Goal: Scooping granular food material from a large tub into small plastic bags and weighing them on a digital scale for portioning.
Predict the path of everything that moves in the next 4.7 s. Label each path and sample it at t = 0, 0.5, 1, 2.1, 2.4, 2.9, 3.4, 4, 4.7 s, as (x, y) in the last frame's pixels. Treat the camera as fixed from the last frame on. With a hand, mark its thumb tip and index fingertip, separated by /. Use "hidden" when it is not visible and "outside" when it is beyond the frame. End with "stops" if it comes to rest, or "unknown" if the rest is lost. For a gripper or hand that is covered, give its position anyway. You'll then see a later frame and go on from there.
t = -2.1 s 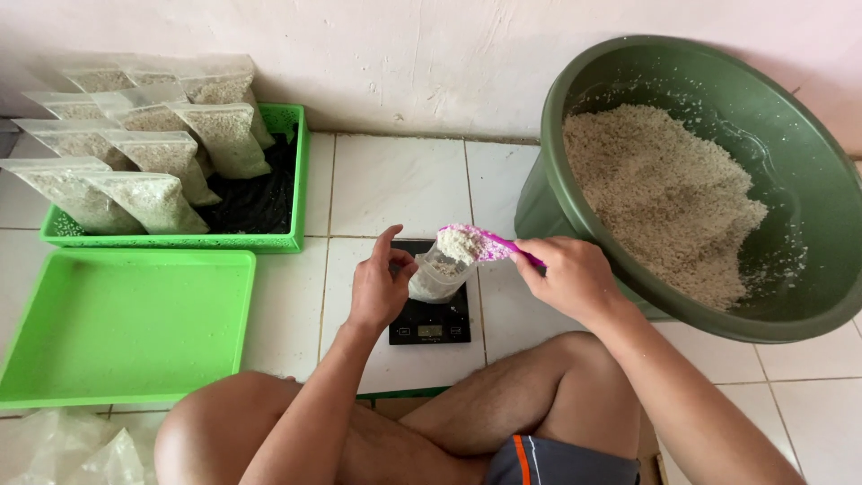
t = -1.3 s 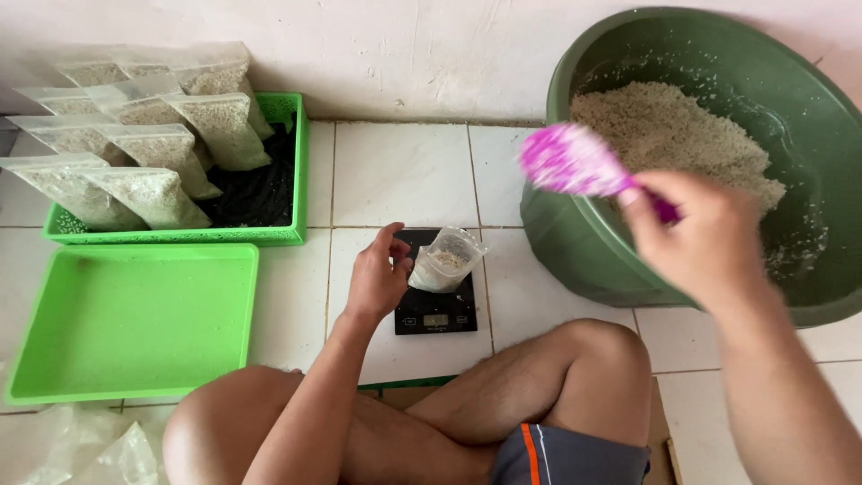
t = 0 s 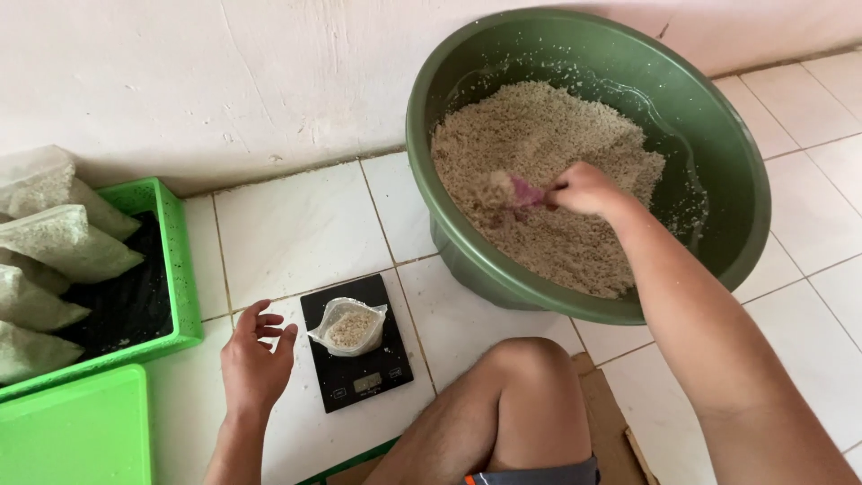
pink plastic scoop: (524, 194) (546, 167) (557, 173) (561, 196) (562, 196) (528, 206) (393, 286) (371, 305) (512, 156)
left hand: (291, 332)/(270, 305) (292, 337)/(279, 307) (302, 344)/(286, 310) (320, 345)/(311, 309) (319, 347)/(312, 311) (316, 359)/(320, 324) (320, 364)/(329, 330) (316, 365)/(327, 336) (281, 343)/(265, 310)
right hand: (546, 196)/(548, 201) (569, 180)/(567, 191) (586, 193)/(585, 204) (589, 211)/(588, 219) (587, 213)/(589, 221) (566, 229)/(562, 227) (425, 297)/(422, 292) (398, 301)/(395, 299) (548, 178)/(546, 172)

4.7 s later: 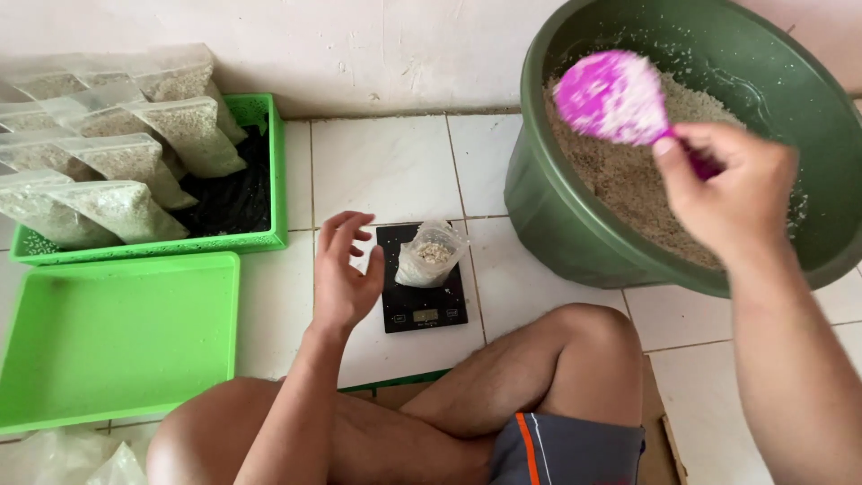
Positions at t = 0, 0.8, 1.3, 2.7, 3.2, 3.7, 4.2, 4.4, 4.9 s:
pink plastic scoop: (636, 113) (636, 158) (606, 190) (636, 155) (633, 155) (655, 125) (535, 184) (490, 212) (463, 222)
left hand: (378, 253)/(374, 219) (357, 242)/(343, 214) (360, 244)/(347, 217) (361, 248)/(350, 225) (361, 250)/(352, 226) (382, 260)/(382, 230) (392, 281)/(415, 242) (391, 287)/(416, 249) (391, 290)/(416, 254)
right hand: (667, 139)/(667, 132) (659, 162)/(653, 180) (623, 195)/(632, 207) (656, 172)/(654, 170) (651, 170)/(651, 170) (680, 150)/(676, 156) (572, 204)/(561, 204) (522, 229)/(514, 221) (496, 230)/(488, 225)

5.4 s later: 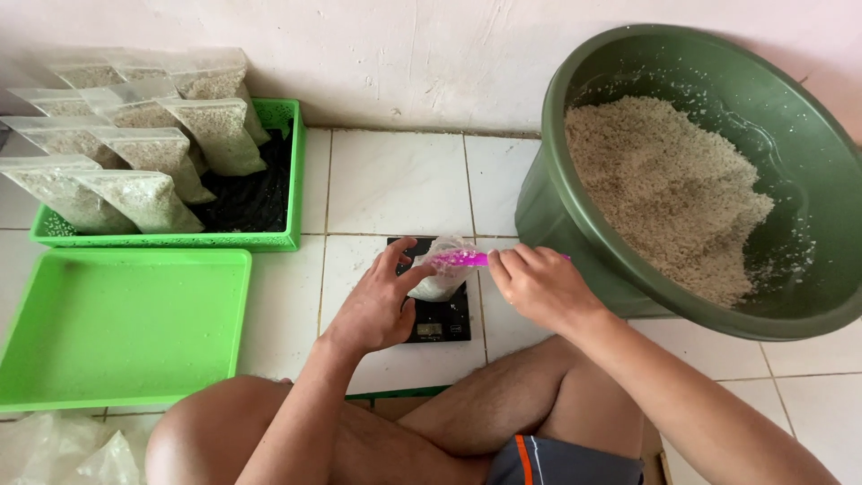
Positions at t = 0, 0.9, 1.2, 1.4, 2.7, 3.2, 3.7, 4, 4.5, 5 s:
pink plastic scoop: (470, 259) (660, 138) (653, 158) (642, 175) (616, 187) (634, 175) (671, 156) (648, 156) (488, 239) (479, 244)
left hand: (404, 304)/(434, 269) (384, 267)/(381, 225) (383, 261)/(378, 225) (382, 260)/(377, 227) (387, 262)/(382, 231) (385, 264)/(380, 233) (396, 271)/(394, 239) (402, 275)/(401, 239) stops
right hand: (503, 260)/(496, 255) (691, 167)/(692, 155) (684, 183)/(680, 178) (672, 201)/(668, 198) (638, 204)/(633, 205) (659, 198)/(653, 194) (688, 188)/(690, 186) (681, 192)/(678, 185) (523, 256)/(518, 248) (506, 251)/(505, 243)

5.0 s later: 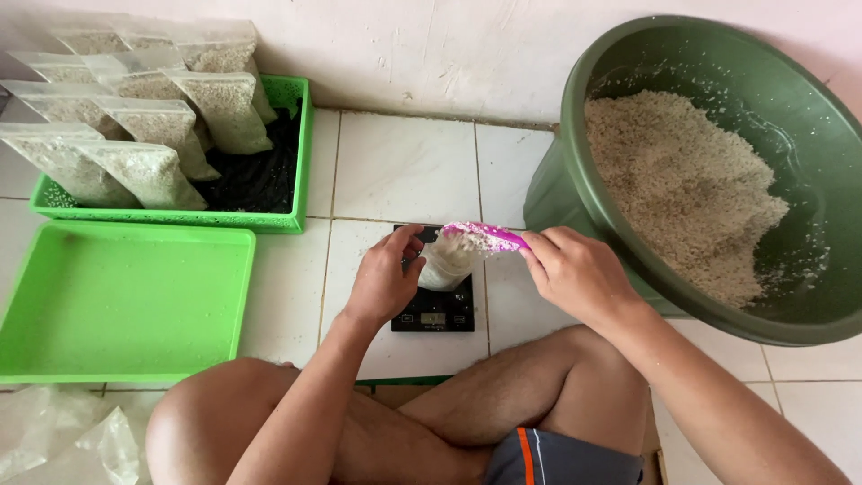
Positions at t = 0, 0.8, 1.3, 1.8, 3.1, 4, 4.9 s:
pink plastic scoop: (498, 238) (509, 236) (670, 182) hidden hidden hidden hidden
right hand: (525, 248)/(525, 239) (546, 249)/(542, 236) (703, 217)/(711, 203) (670, 222)/(674, 199) (461, 255)/(460, 249) (453, 237)/(451, 246) (462, 257)/(456, 253)

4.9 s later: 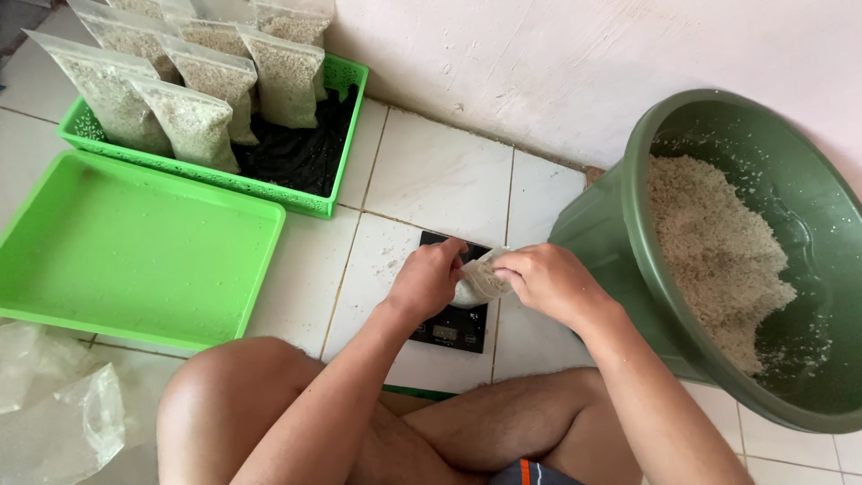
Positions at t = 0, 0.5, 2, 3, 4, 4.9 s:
small clear zip bag of granules: (481, 279) (488, 277) (480, 281) (491, 280) (503, 279) (501, 282)
left hand: (460, 277)/(464, 255) (460, 276)/(465, 255) (459, 277)/(465, 260) (461, 276)/(463, 271) (472, 277)/(476, 271) (474, 278)/(482, 277)
right hand: (505, 277)/(499, 273) (541, 267)/(533, 256) (503, 273)/(499, 272) (555, 291)/(554, 257) (530, 291)/(531, 283) (532, 286)/(533, 287)

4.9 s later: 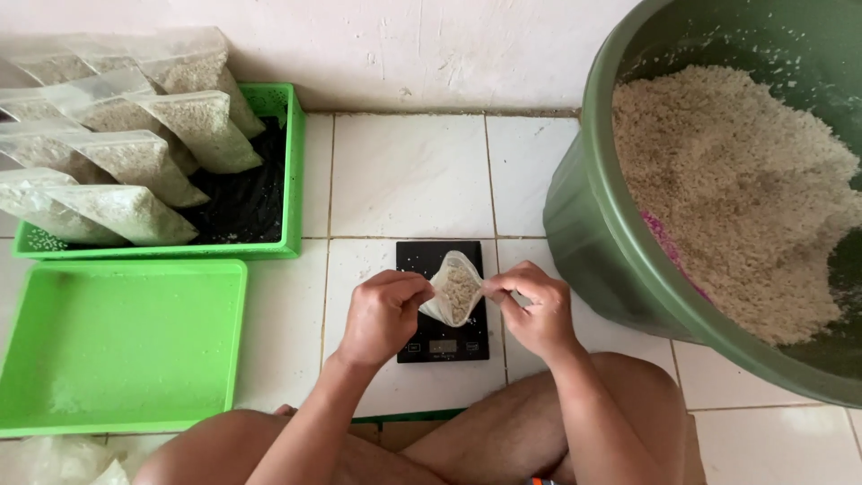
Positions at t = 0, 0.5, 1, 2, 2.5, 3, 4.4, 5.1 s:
left hand: (426, 291)/(432, 288) (417, 291)/(423, 286) (405, 296)/(409, 285) (415, 301)/(418, 282) (426, 296)/(427, 285) (410, 282)/(413, 278) (439, 288)/(441, 255) (427, 291)/(427, 256)
right hand: (489, 285)/(485, 289) (494, 282)/(493, 284) (510, 272)/(507, 265) (463, 278)/(470, 285) (485, 294)/(484, 273) (492, 271)/(492, 273) (474, 283)/(476, 280) (480, 281)/(481, 277)

